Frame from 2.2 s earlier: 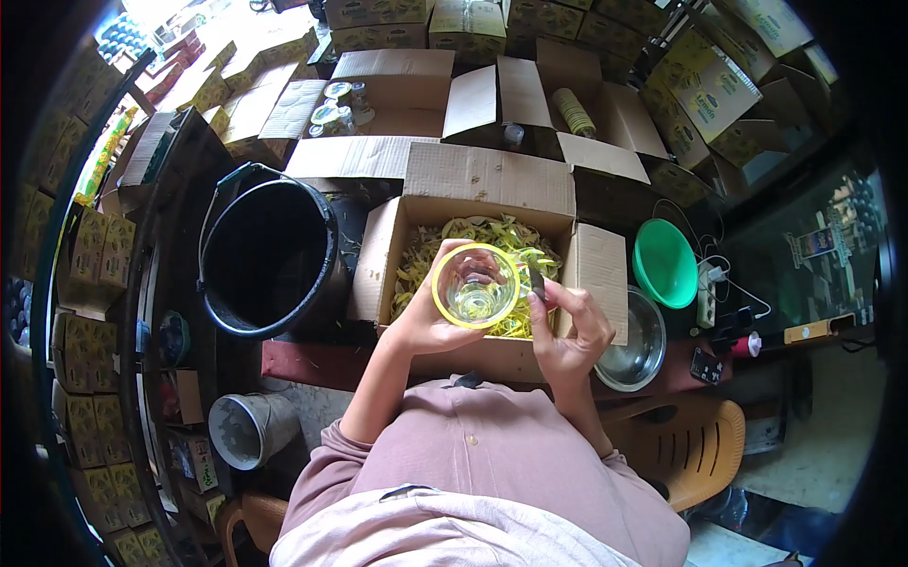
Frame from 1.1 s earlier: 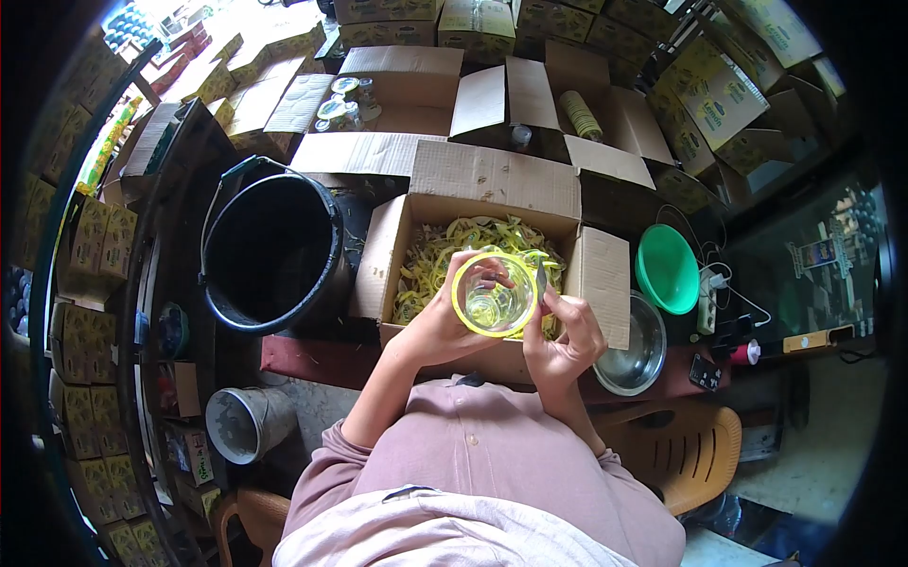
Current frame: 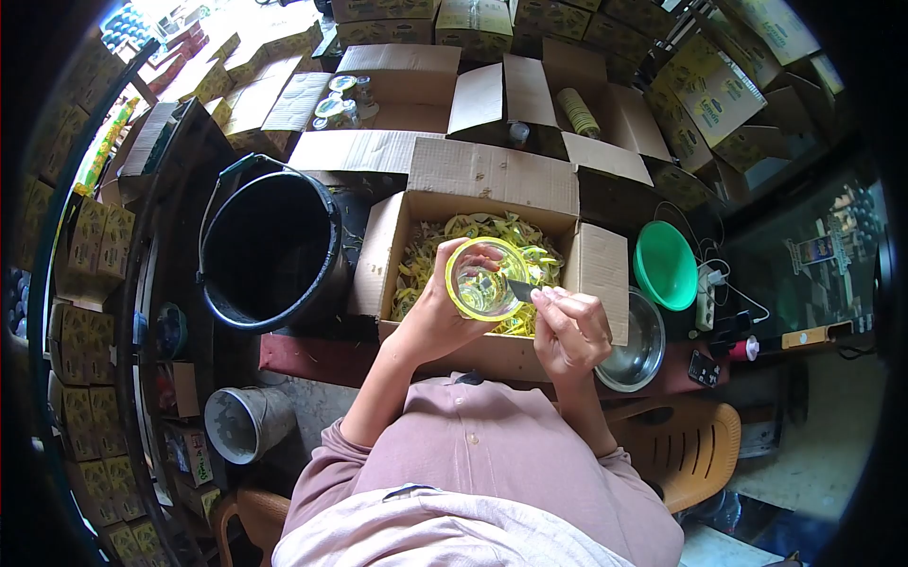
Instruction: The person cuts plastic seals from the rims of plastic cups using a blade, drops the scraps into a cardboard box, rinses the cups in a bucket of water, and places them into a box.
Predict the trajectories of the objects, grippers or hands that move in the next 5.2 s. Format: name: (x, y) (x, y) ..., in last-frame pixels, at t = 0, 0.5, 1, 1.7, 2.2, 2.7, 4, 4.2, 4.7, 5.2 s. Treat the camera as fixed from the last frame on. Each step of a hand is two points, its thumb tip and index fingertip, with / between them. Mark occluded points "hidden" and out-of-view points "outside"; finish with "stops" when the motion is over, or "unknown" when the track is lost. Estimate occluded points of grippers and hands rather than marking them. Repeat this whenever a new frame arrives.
clear plastic cup with yellow rim: (487, 279) (490, 283) (498, 295) (490, 290) (488, 290) (490, 295) (493, 288) (490, 286) (498, 288) (500, 284)
metal blade: (522, 291) (516, 286) (528, 283) (529, 295) (526, 297) (523, 295) (527, 295) (526, 296) (538, 278) (529, 288)
left hand: (508, 314)/(478, 243) (503, 315)/(478, 242) (509, 327)/(496, 252) (510, 327)/(493, 248) (507, 329)/(494, 249) (502, 332)/(491, 250) (503, 322)/(493, 245) (502, 319)/(491, 244) (504, 320)/(495, 246) (509, 316)/(499, 243)
right hand: (541, 304)/(535, 295) (539, 298)/(531, 288) (546, 293)/(540, 284) (545, 304)/(543, 299) (543, 303)/(540, 298) (542, 301)/(537, 296) (544, 302)/(541, 298) (544, 304)/(541, 298) (552, 291)/(548, 281) (546, 294)/(543, 289)

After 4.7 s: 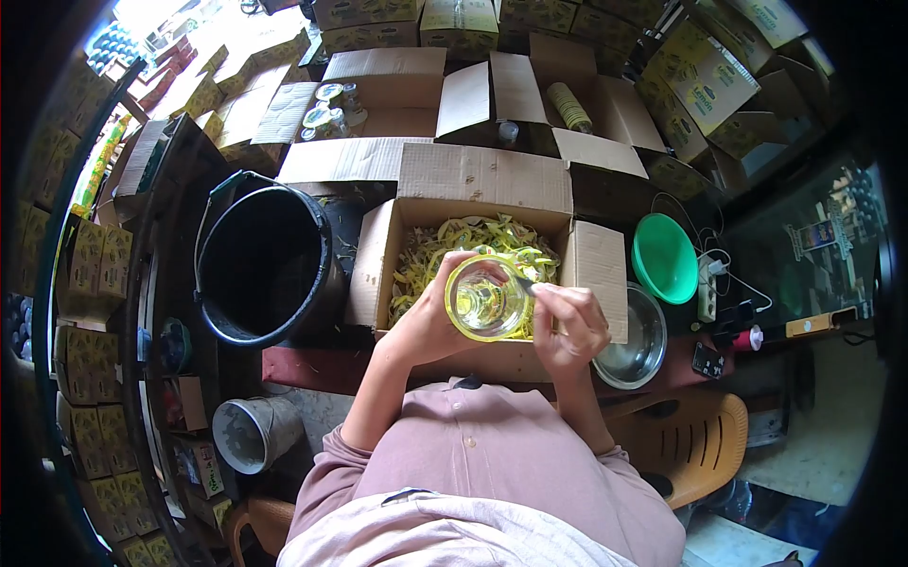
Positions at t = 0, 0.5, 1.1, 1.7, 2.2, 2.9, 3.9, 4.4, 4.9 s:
clear plastic cup with yellow rim: (487, 298) (487, 294) (481, 288) (469, 279) (445, 265) (460, 289) (464, 271) (448, 255) (433, 280)
metal blade: (526, 286) (517, 297) (545, 289) (515, 283) (548, 251) (572, 323) hidden hidden (572, 326)
left hand: (495, 329)/(480, 255) (499, 325)/(483, 253) (498, 323)/(475, 250) (488, 306)/(454, 241) (474, 295)/(430, 231) (483, 319)/(451, 255) (469, 292)/(450, 239) (457, 275)/(427, 225) (454, 301)/(414, 250)
right hand: (541, 298)/(535, 290) (535, 302)/(530, 298) (548, 297)/(547, 288) (536, 293)/(530, 285) (547, 275)/(576, 229) (569, 326)/(613, 305) (499, 251)/(506, 248) (501, 238)/(507, 240) (505, 300)/(508, 264)

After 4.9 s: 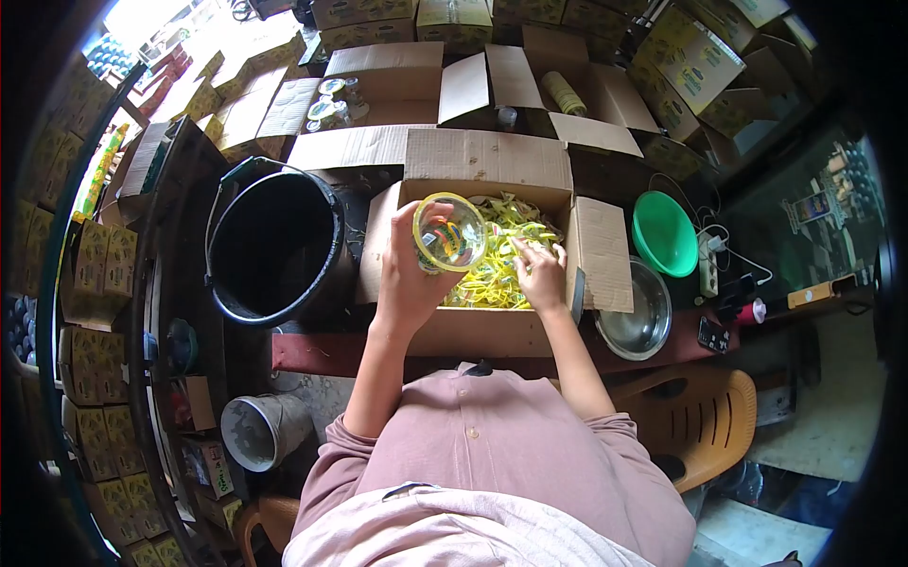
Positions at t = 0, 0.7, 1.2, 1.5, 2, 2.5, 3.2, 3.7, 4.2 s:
clear plastic cup with yellow rim: (448, 234) (454, 266) (481, 283) (483, 288) (478, 282) (470, 279) (305, 238) (479, 83) (503, 120)
left hand: (468, 255)/(430, 204) (475, 290)/(446, 240) (501, 304)/(475, 257) (505, 309)/(476, 262) (495, 306)/(467, 258) (487, 296)/(456, 250) (270, 295)/(240, 301) (261, 273)/(228, 280) (263, 274)/(235, 270)
right hand: (513, 271)/(514, 236) (610, 304)/(622, 294) (620, 324)/(624, 315) (647, 317)/(648, 312) (607, 318)/(618, 318) (545, 315)/(562, 288) (333, 264)/(322, 242) (505, 100)/(520, 82) (502, 123)/(505, 109)

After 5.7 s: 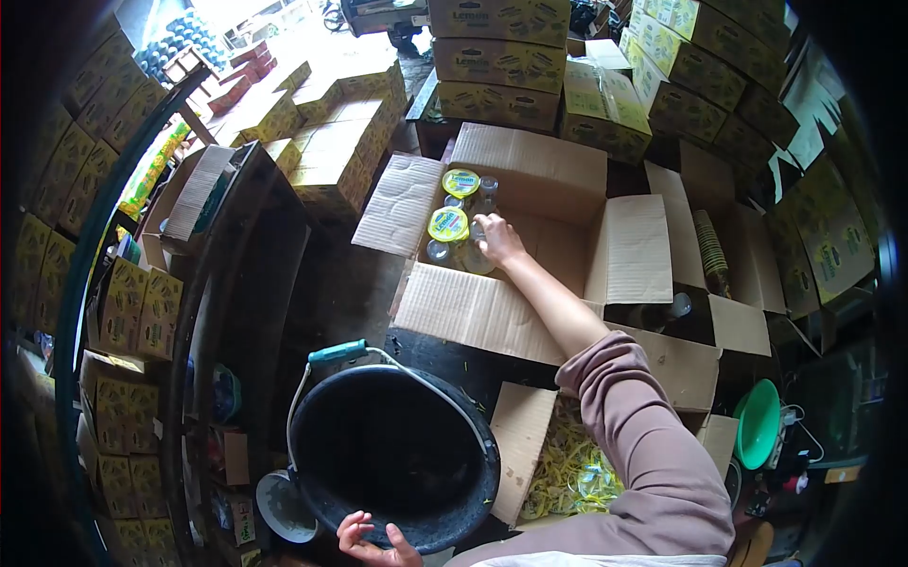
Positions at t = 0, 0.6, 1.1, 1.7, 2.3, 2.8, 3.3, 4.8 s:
metal blade: (681, 524) (681, 524) (681, 524) (681, 506) (518, 495) (418, 544) (411, 543) (403, 528)
sealed lemon drink cup: (480, 247) (605, 400) outside (380, 518) (394, 532) (392, 533) (393, 531) (390, 515)
left hand: (393, 523)/(357, 521) (434, 556)/(405, 534) outside/(507, 565) (413, 514)/(364, 495) (431, 529)/(385, 512) (426, 540)/(388, 508) (430, 539)/(390, 507) (420, 519)/(366, 499)
right hand: (480, 243)/(477, 220) (629, 413)/(670, 368) outside (676, 516)/(677, 520) (518, 529)/(525, 502) (464, 561)/(425, 560) (457, 557)/(414, 558) (452, 558)/(423, 548)

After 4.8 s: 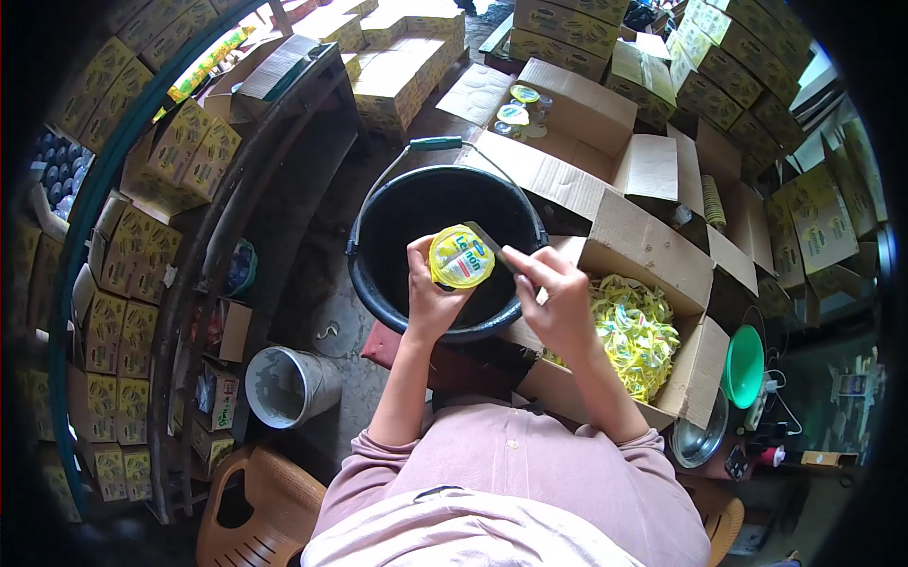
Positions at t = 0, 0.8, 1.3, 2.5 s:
metal blade: (487, 241) (468, 253) (470, 255) (472, 271)
right hand: (524, 283)/(508, 251) (502, 294)/(482, 268) (498, 295)/(479, 268) (506, 305)/(490, 283)

